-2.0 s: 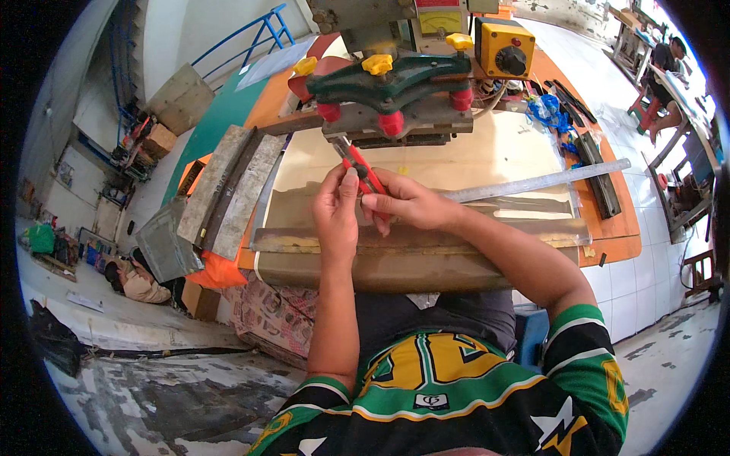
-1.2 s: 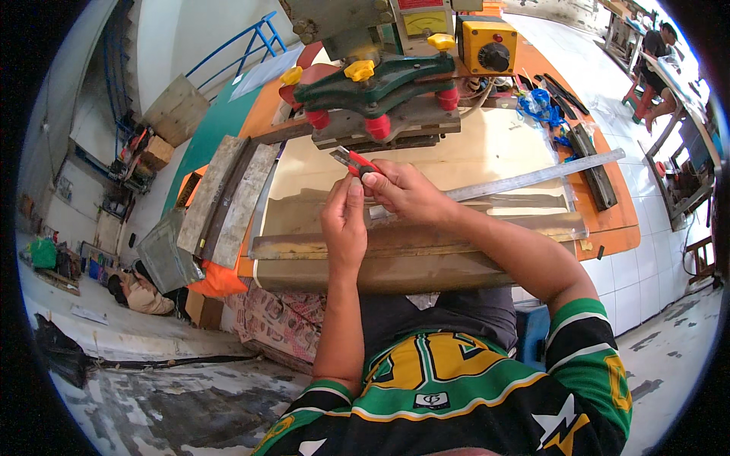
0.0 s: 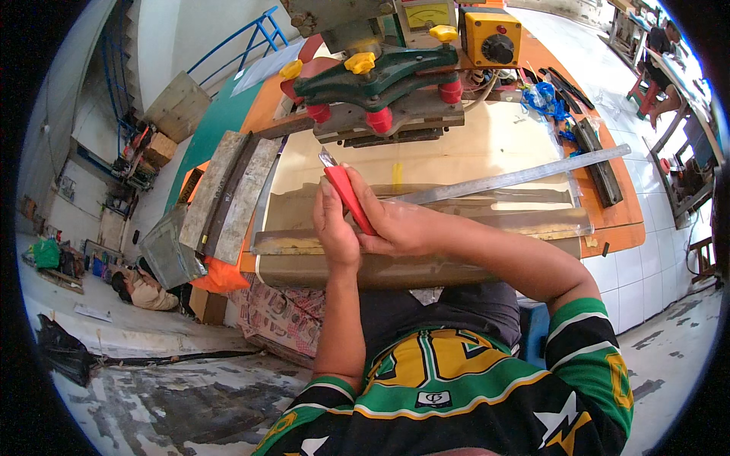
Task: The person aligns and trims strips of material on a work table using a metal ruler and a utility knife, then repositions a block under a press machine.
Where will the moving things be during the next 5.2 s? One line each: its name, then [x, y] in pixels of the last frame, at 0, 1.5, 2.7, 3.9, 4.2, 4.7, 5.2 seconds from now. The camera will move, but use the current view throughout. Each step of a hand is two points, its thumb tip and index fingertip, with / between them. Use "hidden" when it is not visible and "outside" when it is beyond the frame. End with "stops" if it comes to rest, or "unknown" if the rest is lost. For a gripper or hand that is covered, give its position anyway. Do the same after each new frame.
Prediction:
red utility knife: [347, 194] [346, 204] [348, 207] [343, 217] [342, 219] [344, 214] [346, 206]
left hand: [322, 185]/[342, 170] [311, 199]/[331, 201] [317, 198]/[341, 205] [313, 232]/[335, 206] [311, 231]/[336, 208] [303, 224]/[329, 199] [302, 214]/[320, 180]
right hand: [360, 238]/[351, 165] [382, 212]/[355, 177] [387, 209]/[370, 182] [375, 231]/[375, 202] [373, 235]/[372, 207] [371, 235]/[371, 204] [366, 230]/[369, 194]

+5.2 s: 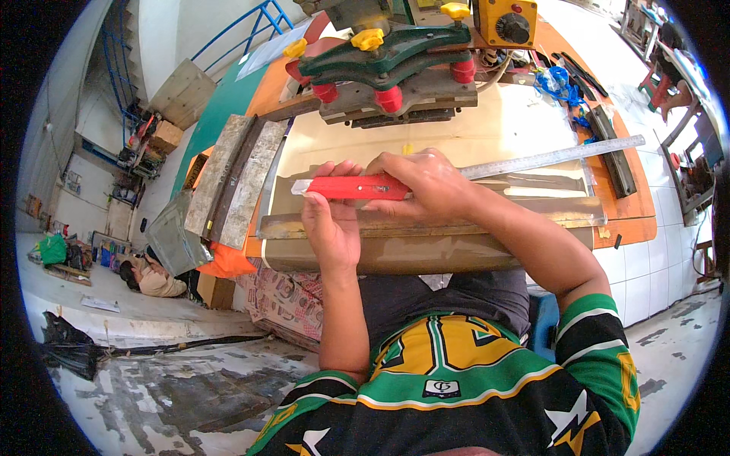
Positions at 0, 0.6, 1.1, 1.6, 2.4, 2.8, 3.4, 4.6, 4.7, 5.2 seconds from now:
red utility knife: [354, 188] [352, 184] [354, 178] [355, 180] [348, 191] [334, 188] [340, 185] [376, 153] [377, 148] [374, 155]
left hand: [308, 197]/[327, 162] [306, 198]/[317, 157] [311, 198]/[316, 158] [315, 192]/[333, 169] [310, 191]/[335, 164] [300, 196]/[314, 160] [314, 191]/[322, 166] [577, 391]/[595, 404] [577, 396]/[594, 409] [530, 415]/[555, 434]
right hand: [375, 213]/[378, 176] [375, 203]/[381, 160] [377, 192]/[385, 149] [377, 189]/[382, 162] [378, 207]/[375, 183] [383, 197]/[376, 179] [380, 195]/[374, 179] [379, 176]/[389, 179] [382, 173]/[390, 175] [379, 177]/[386, 180]

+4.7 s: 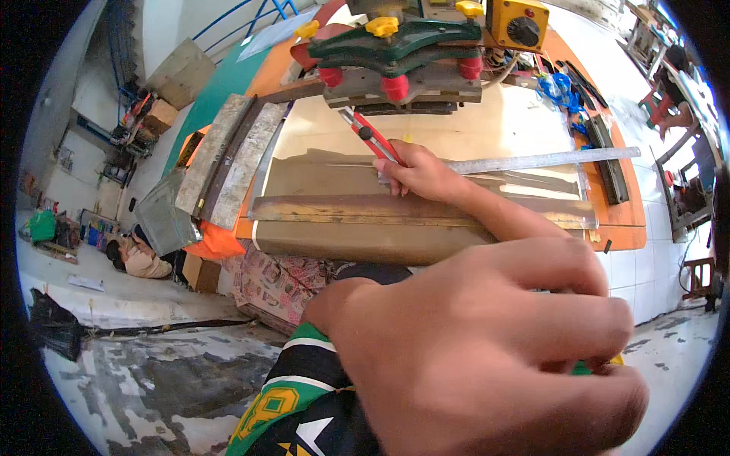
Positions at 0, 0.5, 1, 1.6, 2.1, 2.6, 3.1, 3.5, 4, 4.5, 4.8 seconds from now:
red utility knife: [374, 139] [371, 146] [366, 142] [362, 152] [358, 158] [349, 152] [353, 156] [345, 155] [352, 160] [343, 161] [339, 172]
left hand: [574, 379]/[592, 391] [528, 398]/[555, 415] [433, 268]/[453, 264] [366, 150]/[347, 156] [352, 145]/[344, 155] [329, 145]/[352, 156] [342, 143]/[344, 159] [322, 146]/[343, 164] [341, 145]/[342, 159] [321, 154]/[335, 170] [318, 165]/[329, 188]
right hand: [378, 165]/[386, 167] [375, 168]/[381, 172] [368, 178]/[363, 169] [374, 186]/[359, 162] [370, 197]/[362, 162] [378, 193]/[363, 147] [366, 194]/[354, 161] [380, 195]/[363, 145] [365, 198]/[357, 165] [377, 192]/[358, 143] [380, 187]/[346, 151]

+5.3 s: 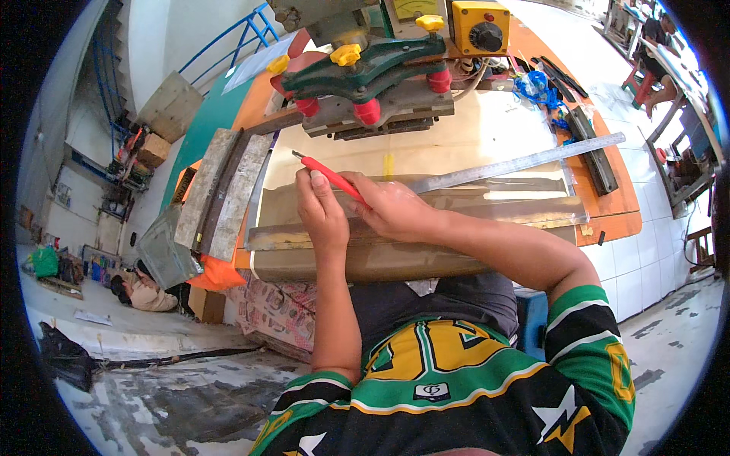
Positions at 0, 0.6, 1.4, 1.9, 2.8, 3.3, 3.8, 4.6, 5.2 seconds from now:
red utility knife: [333, 179] [329, 184] [339, 204] [338, 183] [332, 185] [335, 174] [335, 175] [336, 171] [344, 197]
left hand: [316, 174]/[322, 177] [303, 179]/[323, 174] [327, 205]/[339, 226] [315, 185]/[334, 193] [309, 183]/[332, 188] [312, 176]/[330, 173] [334, 174]/[334, 163] [343, 176]/[337, 164] [332, 195]/[342, 182]
right hand: [355, 206]/[344, 169] [348, 213]/[336, 172] [374, 192]/[325, 177] [359, 202]/[358, 193] [359, 207]/[358, 191] [346, 204]/[340, 196] [349, 199]/[355, 174] [351, 193]/[349, 172] [358, 167]/[369, 172]

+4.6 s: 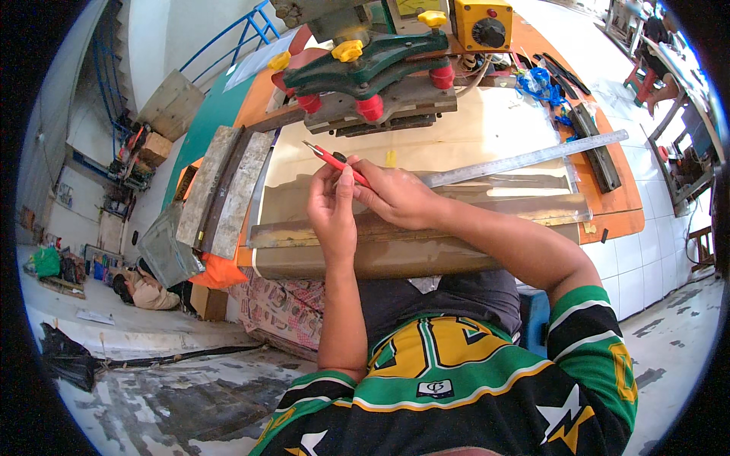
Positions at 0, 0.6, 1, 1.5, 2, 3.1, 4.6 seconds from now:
red utility knife: [341, 166] [348, 192] [366, 192] [360, 192] [367, 192] [369, 193] [379, 161]
left hand: [348, 171]/[342, 160] [336, 190]/[347, 177] [361, 187]/[365, 178] [360, 190]/[361, 178] [366, 187]/[367, 179] [364, 190]/[371, 181] [365, 191]/[378, 192]
right hand: [356, 189]/[353, 168] [363, 162]/[373, 168] [362, 162]/[373, 179] [363, 166]/[368, 184] [361, 166]/[370, 184] [364, 170]/[371, 190] [368, 153]/[355, 159]

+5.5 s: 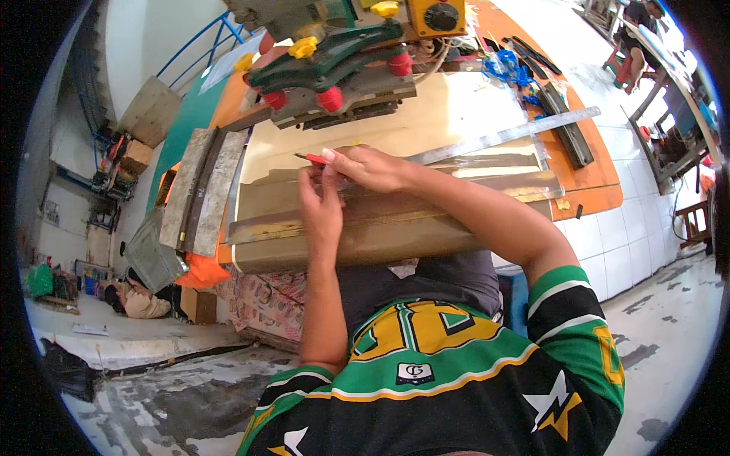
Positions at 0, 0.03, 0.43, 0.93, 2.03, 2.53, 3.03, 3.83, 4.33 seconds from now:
red utility knife: [332, 165] [329, 164] [332, 175] [319, 176] [306, 167] [242, 199] [270, 189] [223, 234] [215, 235]
long brown strip with yellowish streaks: [396, 207] [396, 207] [396, 207] [396, 207] [396, 207] [396, 207] [396, 207] [382, 202] [389, 172]
left hand: [322, 167]/[327, 172] [322, 164]/[325, 171] [324, 158]/[322, 165] [297, 164]/[317, 155] [306, 163]/[319, 162] [233, 196]/[247, 185] [268, 183]/[280, 184] [220, 230]/[222, 226] [208, 236]/[215, 233]
right hand: [324, 156]/[331, 182] [326, 153]/[330, 181] [317, 173]/[321, 180] [319, 232]/[312, 158] [318, 164]/[319, 181] [342, 216]/[356, 192] [358, 205]/[361, 176] [358, 220]/[363, 213] [358, 183]/[347, 169]

